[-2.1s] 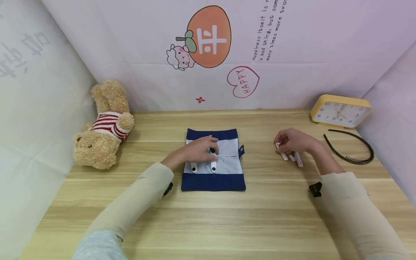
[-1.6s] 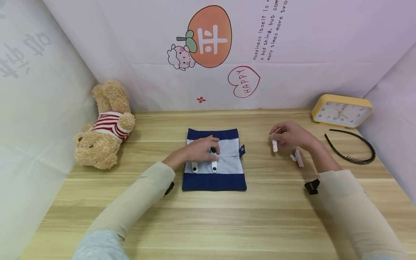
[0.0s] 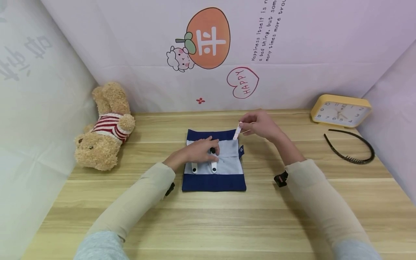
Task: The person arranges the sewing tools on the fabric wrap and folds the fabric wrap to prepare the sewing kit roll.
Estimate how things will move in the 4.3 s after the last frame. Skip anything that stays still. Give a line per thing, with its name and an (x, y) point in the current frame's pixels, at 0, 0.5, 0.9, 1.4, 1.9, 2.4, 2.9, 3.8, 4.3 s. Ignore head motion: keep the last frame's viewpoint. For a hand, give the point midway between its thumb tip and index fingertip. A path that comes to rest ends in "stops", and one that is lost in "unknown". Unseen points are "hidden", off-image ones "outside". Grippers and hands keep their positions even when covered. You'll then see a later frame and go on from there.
pale pink clip with yellow ornament: (238, 131) (230, 136) (225, 140) (222, 145) (221, 147) (221, 150) (220, 155) stops
right hand: (243, 124) (235, 129) (230, 133) (228, 137) (226, 141) (225, 143) (224, 147) (224, 148) (238, 139)

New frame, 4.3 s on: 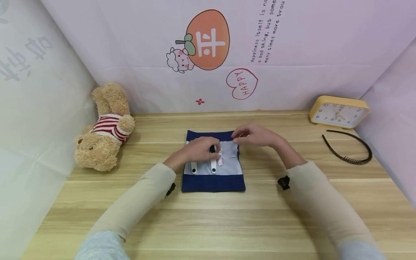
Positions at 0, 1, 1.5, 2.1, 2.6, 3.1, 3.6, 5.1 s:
small white hair clip: (291, 158) (291, 158) (291, 158) (291, 157) (290, 155) (284, 153) (272, 143) (234, 137)
right hand: (237, 140) (272, 141) (284, 149) (291, 157) (290, 156) (284, 149) (273, 138) (238, 133)

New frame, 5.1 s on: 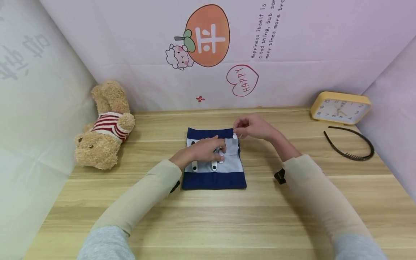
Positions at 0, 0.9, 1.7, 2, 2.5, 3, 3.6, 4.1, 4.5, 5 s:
small white hair clip: (235, 135) (227, 144) (226, 150) (226, 150) (226, 154) stops
left hand: (229, 157) (229, 157) (229, 157) (229, 157) (229, 157) (229, 157) (231, 151) (234, 152) (236, 151) (237, 154)
right hand: (238, 130) (230, 136) (230, 144) (230, 144) (230, 148) (229, 148) (241, 139) (263, 141) (274, 142) (287, 145)

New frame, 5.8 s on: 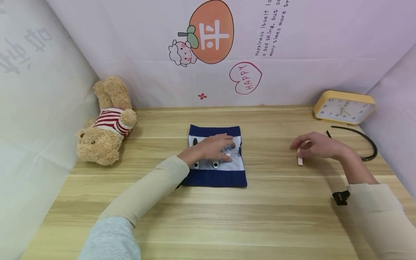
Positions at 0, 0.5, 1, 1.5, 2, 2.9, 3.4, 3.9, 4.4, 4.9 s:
pink hair clip: (300, 157) (300, 157) (295, 154) (288, 150) (278, 144) (252, 135) (240, 135) (236, 140) (235, 148) (235, 152)
right hand: (298, 152) (300, 152) (296, 148) (291, 141) (280, 135) (258, 128) (247, 127) (241, 133) (238, 140) (239, 143)

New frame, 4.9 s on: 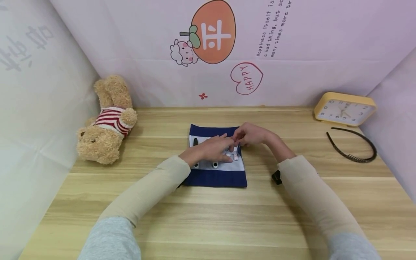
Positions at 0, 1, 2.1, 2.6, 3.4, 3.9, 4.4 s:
left hand: (237, 157) (237, 157) (210, 134) (199, 126) stops
right hand: (240, 143) (242, 144) (252, 149) (258, 159) (256, 174) (252, 177) (251, 178)

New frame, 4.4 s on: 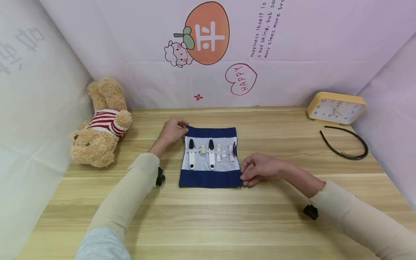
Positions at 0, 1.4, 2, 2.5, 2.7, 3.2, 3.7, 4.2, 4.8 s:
navy and light blue fabric wrap: (211, 157) (215, 154) (218, 153) (218, 150) stops
pale pink clip with yellow ornament: (218, 152) (221, 146) (221, 144) (220, 141) stops
small white hair clip: (224, 153) (225, 145) (224, 141) (222, 138) (221, 137) (220, 137) stops
pink hair clip: (231, 153) (230, 141) (228, 137) (224, 133) (223, 132) (220, 132) (218, 131) stops
left hand: (192, 127) (185, 138) (184, 145) (185, 149) (186, 151) (187, 152) (189, 151) stops
right hand: (246, 177) (258, 156) (259, 148) (259, 140) (258, 137) (255, 133) (254, 127) (252, 122) (252, 125)

